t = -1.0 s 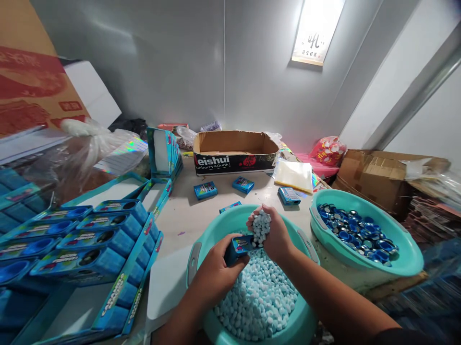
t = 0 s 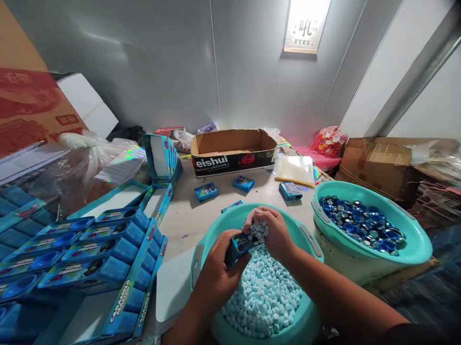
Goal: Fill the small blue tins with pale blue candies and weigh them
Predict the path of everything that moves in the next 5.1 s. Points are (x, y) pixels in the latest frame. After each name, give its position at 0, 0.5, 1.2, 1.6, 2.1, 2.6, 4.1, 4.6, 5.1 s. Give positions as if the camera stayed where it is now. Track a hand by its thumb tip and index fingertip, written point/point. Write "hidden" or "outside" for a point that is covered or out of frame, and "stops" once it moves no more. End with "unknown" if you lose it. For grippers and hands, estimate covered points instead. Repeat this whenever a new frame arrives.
small blue tin: (238, 248) (239, 252) (241, 247) (235, 240) (236, 245) (239, 245) (228, 237) (233, 237) (230, 234)
left hand: (247, 253)/(245, 235) (247, 256)/(245, 237) (247, 254)/(241, 232) (242, 249)/(235, 228) (243, 252)/(238, 231) (246, 252)/(240, 233) (237, 245)/(228, 226) (244, 245)/(230, 229) (241, 248)/(231, 228)
right hand: (256, 213)/(260, 225) (257, 211)/(258, 228) (257, 214)/(256, 236) (248, 222)/(243, 229) (252, 233)/(250, 234) (257, 232)/(244, 235) unknown

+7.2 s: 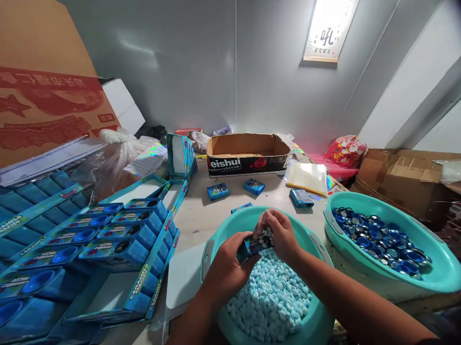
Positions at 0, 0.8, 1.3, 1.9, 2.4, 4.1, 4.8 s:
small blue tin: (251, 249) (251, 246) (247, 244) (242, 244) (180, 249) (186, 268) (186, 268)
left hand: (258, 257)/(257, 237) (257, 257)/(253, 235) (255, 253)/(248, 232) (251, 251)/(246, 231) (193, 255)/(174, 242) unknown
right hand: (265, 212)/(264, 227) (271, 218)/(265, 238) (272, 219)/(257, 238) (252, 236)/(245, 216) (245, 264)/(241, 244) (229, 246)/(224, 246) (199, 257)/(180, 252)

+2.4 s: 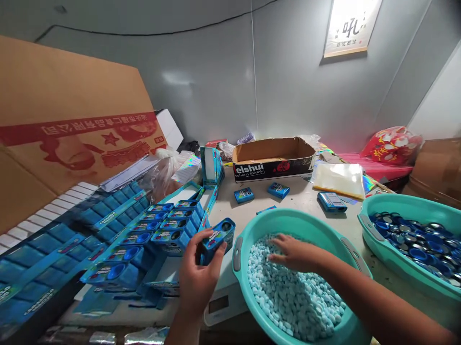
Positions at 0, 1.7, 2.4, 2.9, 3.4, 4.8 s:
small blue tin: (216, 240) (221, 258) (221, 258) (221, 258) (221, 258) hidden
right hand: (271, 261)/(267, 243) (255, 242)/(251, 243) (231, 250)/(215, 244) (278, 306)/(265, 289) (285, 295)/(286, 302) (294, 230)/(291, 228)

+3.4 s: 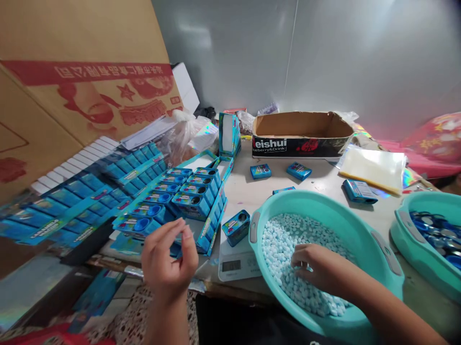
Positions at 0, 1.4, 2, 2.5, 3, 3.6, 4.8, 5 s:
small blue tin: (237, 227) hidden (185, 212) hidden hidden hidden hidden hidden
small blue tin: (359, 192) (359, 192) (334, 216) (296, 252) (288, 208) (283, 208) (293, 230) (286, 214)
right hand: (297, 271)/(298, 277) (317, 214)/(314, 211) unknown

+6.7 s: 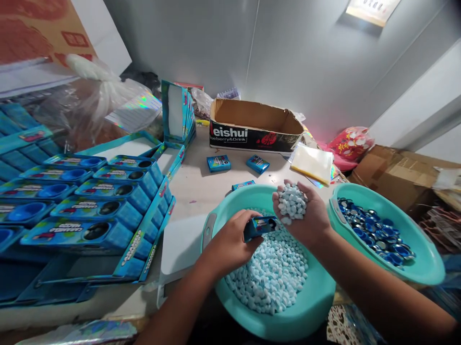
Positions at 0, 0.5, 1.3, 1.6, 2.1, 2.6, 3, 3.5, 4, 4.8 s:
small blue tin: (259, 227) (258, 229) (253, 215) (256, 216) (240, 206) (256, 220) (259, 222) (249, 208) (247, 210) (257, 221)
left hand: (261, 237)/(266, 220) (261, 239)/(268, 220) (253, 224)/(251, 205) (254, 225)/(254, 207) (244, 213)/(237, 197) (256, 228)/(257, 210) (258, 232)/(261, 213) (252, 217)/(248, 199) (246, 217)/(244, 201) (260, 231)/(263, 214)
right hand: (296, 182)/(288, 182) (295, 186)/(289, 189) (254, 249)/(266, 259) (240, 239)/(235, 254) (258, 216)/(250, 219) (309, 186)/(301, 189) (302, 181)/(291, 185) (234, 234)/(231, 232) (256, 232)/(243, 242) (289, 178)/(283, 181)

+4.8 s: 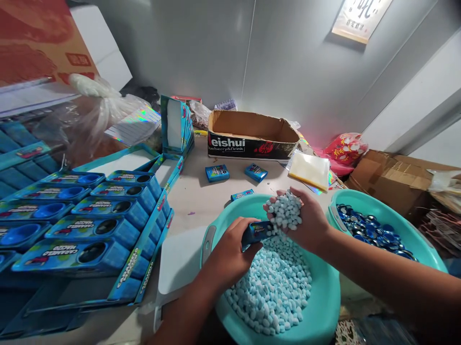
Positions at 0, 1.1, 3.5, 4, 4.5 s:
small blue tin: (257, 233) (252, 241) (182, 244) (204, 226) (203, 228)
right hand: (288, 189)/(282, 192) (271, 256)/(267, 241) (271, 265)/(271, 271) (272, 263)/(268, 254) (272, 264)/(268, 259)

